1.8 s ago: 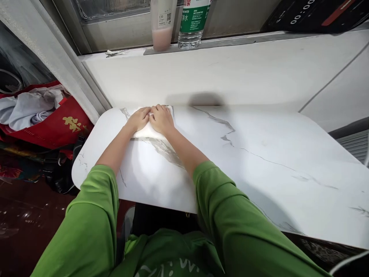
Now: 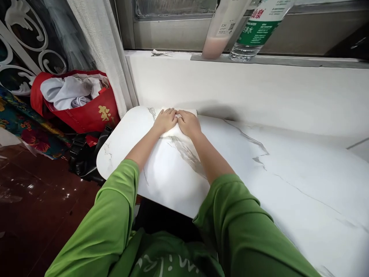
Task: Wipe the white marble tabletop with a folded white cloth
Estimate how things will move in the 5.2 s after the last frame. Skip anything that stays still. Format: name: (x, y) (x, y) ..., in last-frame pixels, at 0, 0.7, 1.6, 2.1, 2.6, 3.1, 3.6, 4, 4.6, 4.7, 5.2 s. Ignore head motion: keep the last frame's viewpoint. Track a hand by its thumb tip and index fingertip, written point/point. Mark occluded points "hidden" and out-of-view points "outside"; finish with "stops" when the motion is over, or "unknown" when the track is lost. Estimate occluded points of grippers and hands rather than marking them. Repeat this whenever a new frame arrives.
folded white cloth: (176, 124) (210, 192) (237, 139) (260, 198) (308, 185) (302, 152) (324, 199) outside outside outside (360, 178)
left hand: (175, 117)/(177, 114) (215, 185)/(211, 165) (244, 131)/(243, 123) (273, 210)/(271, 181) (340, 213)/(330, 171) (334, 168)/(322, 142) outside/(353, 192) outside outside outside outside/(367, 158)
right hand: (182, 118)/(174, 114) (219, 186)/(206, 170) (248, 132)/(239, 124) (271, 190)/(260, 168) (332, 178)/(312, 160) (321, 144)/(305, 134) (351, 196)/(330, 173) outside outside outside outside/(362, 156)

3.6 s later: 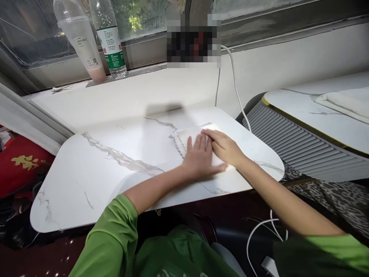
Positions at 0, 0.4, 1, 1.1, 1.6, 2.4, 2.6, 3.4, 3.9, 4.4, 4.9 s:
folded white cloth: (205, 150) (238, 162) (226, 136) (225, 137) (217, 128) (200, 120) (202, 140) (173, 126) (172, 137) (164, 182) (145, 130)
left hand: (229, 167)/(211, 139) (258, 178)/(245, 152) (231, 136)/(227, 123) (228, 135)/(222, 123) (215, 120)/(213, 115) (203, 114)/(199, 109) (206, 136)/(200, 126) (172, 120)/(171, 114) (171, 134)/(170, 126) (163, 175)/(164, 160) (141, 124)/(145, 120)
right hand: (212, 142)/(200, 133) (249, 153)/(232, 141) (232, 127)/(220, 121) (231, 127)/(220, 121) (219, 116)/(212, 115) (206, 109)/(198, 109) (209, 132)/(199, 125) (175, 121)/(169, 114) (173, 135)/(168, 125) (165, 176)/(158, 158) (145, 127)/(141, 119)

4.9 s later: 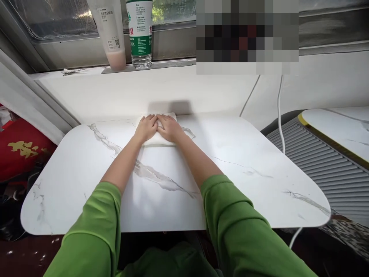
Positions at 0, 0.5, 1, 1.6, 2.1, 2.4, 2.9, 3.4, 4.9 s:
folded white cloth: (157, 130) (156, 179) (132, 145) (132, 163) (102, 176) (101, 143) (92, 139) (63, 181) (155, 160)
left hand: (155, 122)/(160, 118) (155, 171)/(157, 158) (130, 139)/(134, 134) (127, 158)/(131, 149) (96, 170)/(101, 158) (96, 136)/(102, 128) (90, 134)/(94, 126) (57, 176)/(64, 163) (160, 154)/(159, 140)
right hand: (158, 127)/(155, 117) (158, 175)/(155, 156) (134, 143)/(131, 132) (131, 161)/(133, 147) (102, 165)/(99, 156) (103, 131)/(100, 128) (91, 135)/(94, 127) (57, 181)/(64, 163) (158, 145)/(147, 143)

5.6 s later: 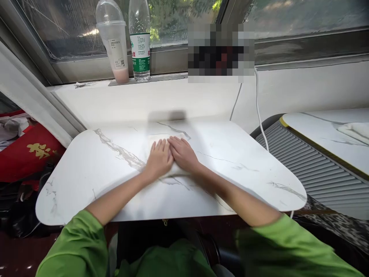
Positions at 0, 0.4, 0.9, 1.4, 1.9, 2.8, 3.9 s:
folded white cloth: (170, 157) (246, 187) (228, 140) (219, 138) (193, 155) (97, 147) (207, 136)
left hand: (171, 154)/(169, 143) (262, 193)/(249, 169) (233, 138)/(231, 128) (223, 138)/(222, 128) (193, 154)/(196, 143) (98, 148)/(98, 141) (211, 138)/(210, 130)
right hand: (172, 146)/(165, 141) (250, 178)/(238, 159) (230, 131)/(224, 125) (223, 132)/(219, 125) (194, 147)/(195, 139) (96, 143)/(98, 138) (212, 132)/(209, 127)

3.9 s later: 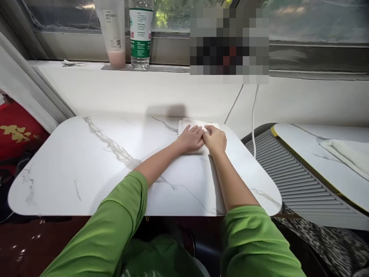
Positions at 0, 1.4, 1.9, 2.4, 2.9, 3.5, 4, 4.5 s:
folded white cloth: (200, 137) (204, 163) (186, 190) (55, 189) (79, 142) (94, 145) (122, 197) (145, 138)
left hand: (203, 140)/(203, 131) (212, 172)/(212, 158) (186, 207)/(196, 190) (50, 201)/(60, 178) (74, 135)/(79, 130) (91, 142)/(92, 133) (122, 194)/(126, 174) (144, 134)/(147, 126)
right hand: (205, 133)/(203, 127) (211, 159)/(204, 148) (189, 191)/(192, 169) (54, 190)/(59, 168) (76, 137)/(83, 128) (95, 141)/(97, 131) (127, 191)/(126, 171) (147, 131)/(146, 124)

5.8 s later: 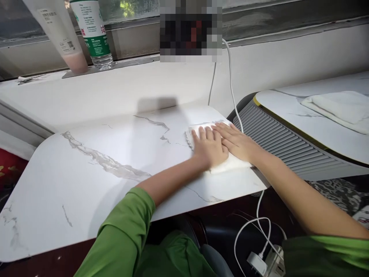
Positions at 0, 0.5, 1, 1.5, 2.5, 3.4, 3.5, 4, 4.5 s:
folded white cloth: (218, 147) (192, 121) (185, 157) (162, 137) (145, 192) (120, 152) (117, 167) (82, 193) (81, 146)
left hand: (221, 144)/(214, 129) (195, 115)/(191, 107) (192, 153)/(187, 139) (165, 134)/(163, 125) (140, 188)/(143, 169) (118, 147)/(120, 136) (116, 162)/(118, 149) (82, 187)/(90, 170) (79, 140)/(84, 132)
right hand: (219, 137)/(210, 127) (195, 112)/(190, 106) (190, 147)/(186, 136) (164, 129)/(161, 123) (149, 183)/(144, 163) (120, 148)/(119, 138) (117, 165)/(117, 150) (79, 199)/(80, 178) (77, 146)/(79, 136)

